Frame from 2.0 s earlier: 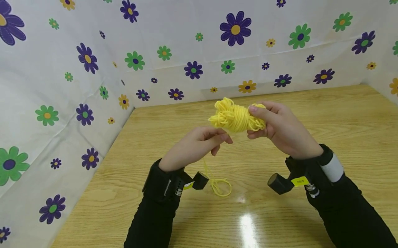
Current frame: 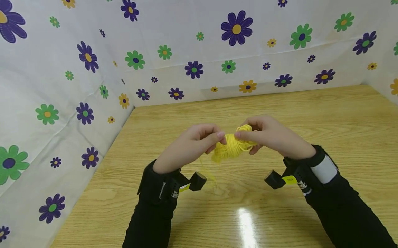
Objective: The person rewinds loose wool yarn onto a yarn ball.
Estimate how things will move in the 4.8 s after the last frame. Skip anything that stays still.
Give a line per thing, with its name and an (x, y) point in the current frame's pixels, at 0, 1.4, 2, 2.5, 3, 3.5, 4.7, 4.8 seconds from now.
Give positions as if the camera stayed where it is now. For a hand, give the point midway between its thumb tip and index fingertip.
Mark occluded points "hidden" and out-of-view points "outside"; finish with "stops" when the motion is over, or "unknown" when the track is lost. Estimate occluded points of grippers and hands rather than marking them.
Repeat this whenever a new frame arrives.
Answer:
yellow yarn ball: (233, 145) (238, 115) (243, 126) (237, 146) (235, 152) (234, 149) (234, 119) (234, 118)
left hand: (215, 139) (225, 144) (218, 138) (216, 136) (214, 137) (215, 138) (225, 145) (225, 145)
right hand: (229, 136) (239, 111) (241, 116) (233, 133) (230, 139) (229, 138) (234, 116) (234, 115)

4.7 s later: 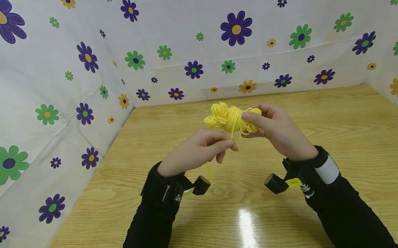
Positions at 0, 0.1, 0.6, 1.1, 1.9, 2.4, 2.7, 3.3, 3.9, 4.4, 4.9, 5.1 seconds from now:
yellow yarn ball: (234, 119) (234, 118) (235, 118) (233, 131) (234, 157) (232, 153) (231, 145) (233, 125) (235, 118) (235, 118) (234, 127) (233, 133)
left hand: (225, 145) (225, 145) (223, 139) (216, 142) (214, 139) (214, 140) (214, 139) (217, 143) (224, 146) (225, 144) (220, 140) (216, 140)
right hand: (234, 116) (234, 115) (236, 114) (233, 123) (227, 143) (226, 140) (228, 135) (231, 119) (235, 113) (236, 114) (234, 119) (234, 124)

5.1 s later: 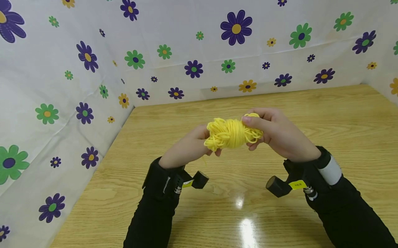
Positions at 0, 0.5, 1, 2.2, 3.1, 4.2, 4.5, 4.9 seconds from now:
yellow yarn ball: (233, 133) (234, 146) (233, 150) (233, 139) (234, 118) (235, 129) (234, 140) (235, 151)
left hand: (216, 140) (215, 137) (211, 135) (215, 141) (225, 144) (217, 138) stops
right hand: (234, 124) (231, 133) (228, 137) (229, 131) (234, 114) (236, 120) (233, 127) (230, 136)

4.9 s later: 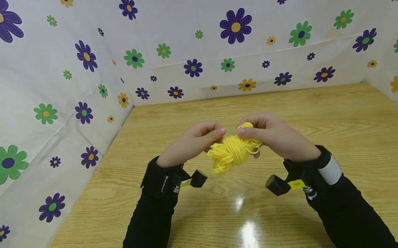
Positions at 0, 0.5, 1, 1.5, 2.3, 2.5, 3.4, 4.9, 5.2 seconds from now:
yellow yarn ball: (234, 150) (233, 154) (232, 149) (232, 134) (230, 120) (231, 118) (232, 113) stops
left hand: (215, 136) (214, 138) (216, 139) (215, 132) (221, 134) (223, 134) (218, 126) (220, 116) (216, 114)
right hand: (230, 136) (228, 140) (227, 137) (227, 126) (230, 119) (233, 116) (231, 116) (227, 110) (229, 111)

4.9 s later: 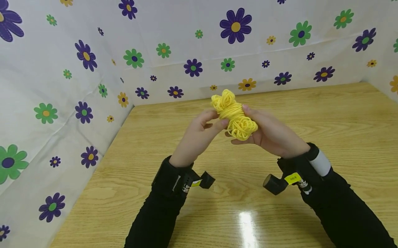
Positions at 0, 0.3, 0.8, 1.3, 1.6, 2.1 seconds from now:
yellow yarn ball: (234, 114) (234, 112) (235, 112) (234, 118) (233, 122) (238, 133)
left hand: (220, 116) (216, 114) (217, 111) (221, 118) (218, 119) (225, 130)
right hand: (227, 110) (229, 111) (228, 111) (229, 118) (230, 121) (233, 131)

